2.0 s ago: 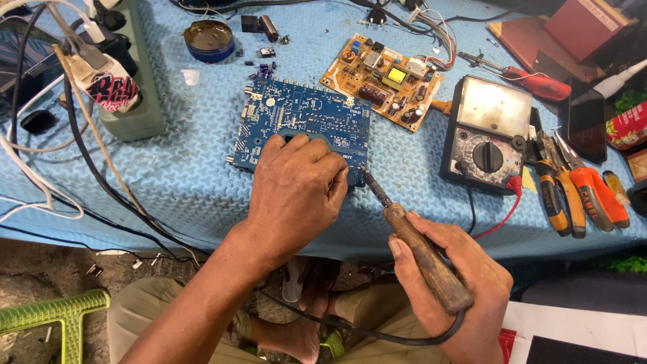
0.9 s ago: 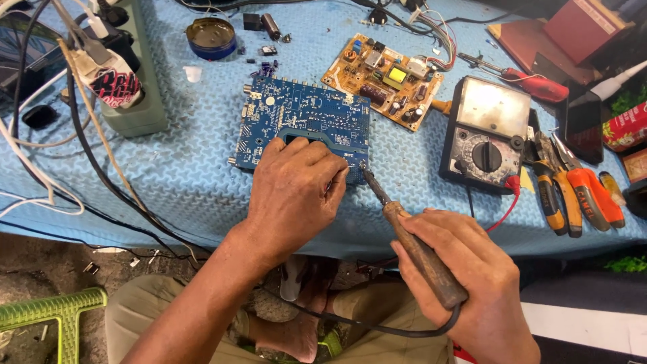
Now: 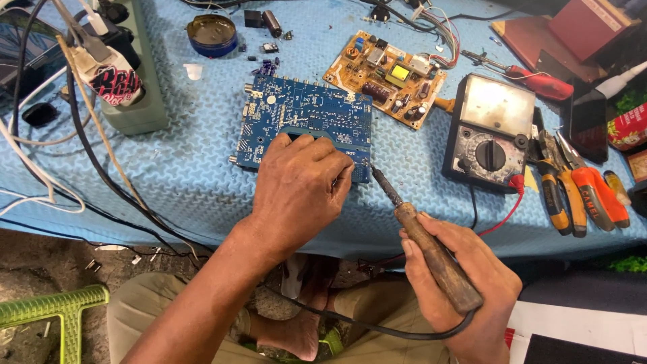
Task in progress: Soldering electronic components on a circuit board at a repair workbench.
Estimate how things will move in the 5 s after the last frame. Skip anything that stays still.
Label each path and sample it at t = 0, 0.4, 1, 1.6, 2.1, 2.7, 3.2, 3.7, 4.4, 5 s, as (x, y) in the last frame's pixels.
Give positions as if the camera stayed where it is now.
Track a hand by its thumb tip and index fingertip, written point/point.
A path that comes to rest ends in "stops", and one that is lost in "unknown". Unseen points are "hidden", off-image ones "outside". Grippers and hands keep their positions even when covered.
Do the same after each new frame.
wooden-handled soldering iron: (422, 239) (416, 237) (408, 238) (408, 238) (410, 237) (405, 233) (402, 236) (406, 233) (410, 236) (412, 239)
left hand: (350, 166)/(341, 172) (349, 163)/(338, 175) (347, 162)/(337, 178) (342, 163)/(335, 178) (340, 163)/(332, 178) (337, 163)/(331, 177) (340, 165)/(331, 177) (286, 127)/(285, 129) (233, 106)/(228, 94) (268, 103)/(252, 77)
right hand: (412, 247)/(422, 224) (405, 242)/(414, 221) (392, 243)/(407, 221) (395, 244)/(408, 223) (400, 242)/(409, 220) (394, 237)/(402, 217) (387, 242)/(399, 221) (390, 244)/(401, 216) (393, 247)/(405, 217) (399, 248)/(409, 225)

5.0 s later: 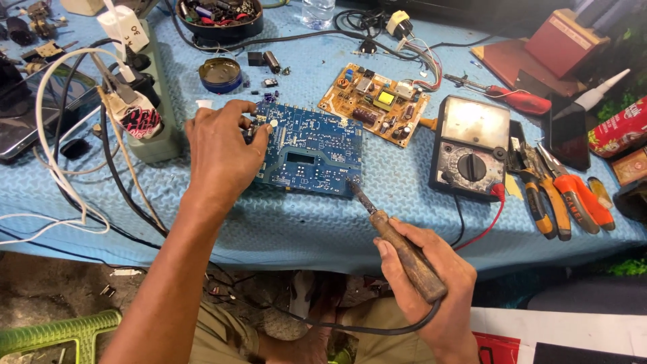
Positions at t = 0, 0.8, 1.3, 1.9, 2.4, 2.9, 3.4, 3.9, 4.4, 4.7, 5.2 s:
wooden-handled soldering iron: (395, 241) (393, 251) (385, 251) (384, 251) (380, 249) (382, 247) (366, 251) (370, 252) stops
blue circuit board: (302, 148) (311, 138) (314, 130) (307, 129) (312, 126) stops
left hand: (269, 129)/(254, 108) (275, 116)/(262, 88) (280, 127)/(263, 82) (284, 135)/(269, 91) (283, 140)/(261, 88) (278, 132)/(262, 89) (275, 131)/(259, 91) (279, 136)/(259, 92) stops
right hand: (383, 249)/(391, 228) (384, 260)/(395, 239) (374, 261)/(387, 243) (373, 266)/(388, 250) (369, 261)/(379, 244) (372, 260)/(384, 245) (354, 264)/(368, 250) (358, 264)/(372, 249) (361, 264)/(376, 249) (361, 268)/(377, 255) (363, 263)/(376, 251)

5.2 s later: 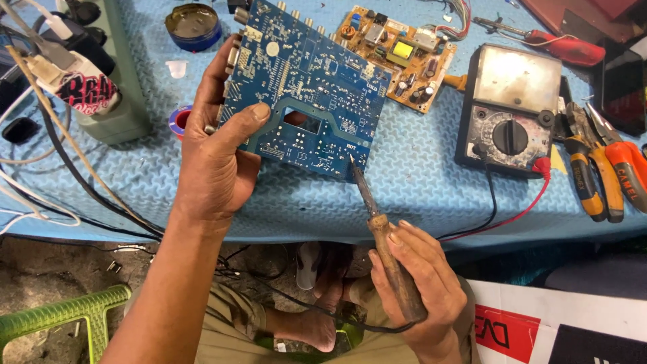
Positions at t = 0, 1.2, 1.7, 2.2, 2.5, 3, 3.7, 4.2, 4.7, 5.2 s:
wooden-handled soldering iron: (388, 243) (392, 244) (397, 239) (397, 237) (408, 240) (395, 243) (386, 246) stops
right hand: (374, 258)/(389, 246) (380, 261)/(399, 245) (386, 251)/(398, 245) (390, 247)/(395, 243) (391, 253)/(409, 249) (383, 262)/(404, 242) (372, 263)/(394, 246) stops

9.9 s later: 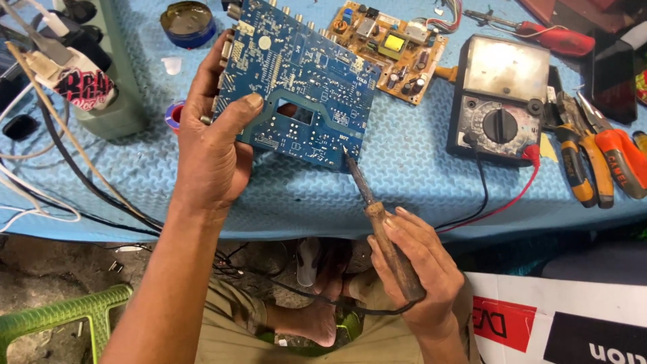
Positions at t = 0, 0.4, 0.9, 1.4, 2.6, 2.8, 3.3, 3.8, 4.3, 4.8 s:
wooden-handled soldering iron: (384, 229) (385, 231) (378, 236) (375, 239) (367, 236) (364, 236) (362, 235) (374, 228) (377, 239) (379, 235)
right hand: (373, 247)/(387, 230) (374, 249)/(391, 231) (364, 254)/(384, 235) (363, 257)/(382, 241) (352, 251)/(372, 233) (347, 248)/(368, 234) (346, 247)/(366, 232) (358, 245)/(381, 227) (363, 256)/(383, 241) (367, 254)/(380, 239)

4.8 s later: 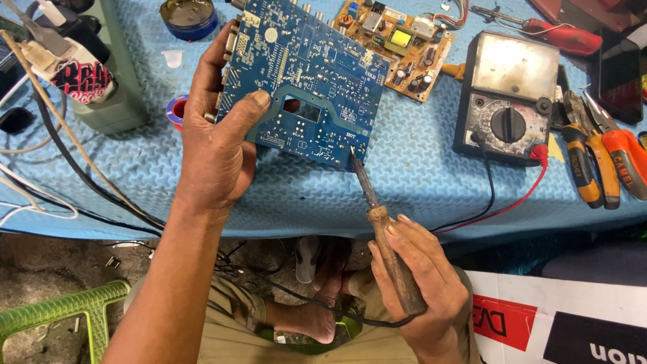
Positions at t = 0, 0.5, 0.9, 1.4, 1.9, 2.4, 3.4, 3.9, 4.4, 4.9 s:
wooden-handled soldering iron: (387, 235) (389, 233) (390, 233) (391, 234) (392, 233) (394, 233) (377, 239) (384, 235) (304, 55) (163, 6)
blue circuit board: (304, 78) (304, 78) (304, 77) (305, 79) (305, 78) (305, 77) (305, 79) (302, 78) (289, 97) (291, 116)
left hand: (262, 94)/(230, 32) (263, 95)/(231, 30) (261, 95)/(231, 30) (261, 95)/(230, 31) (262, 95)/(230, 33) (263, 95)/(230, 31) (263, 96)/(231, 33) (263, 98)/(227, 33) (262, 100)/(232, 37) (272, 97)/(246, 43)
right hand: (374, 253)/(388, 238) (376, 252)/(394, 235) (377, 253)/(395, 234) (378, 252)/(397, 235) (379, 254)/(398, 236) (381, 252)/(401, 234) (364, 256)/(382, 239) (372, 252)/(391, 234) (277, 85)/(291, 18) (158, 23)/outside

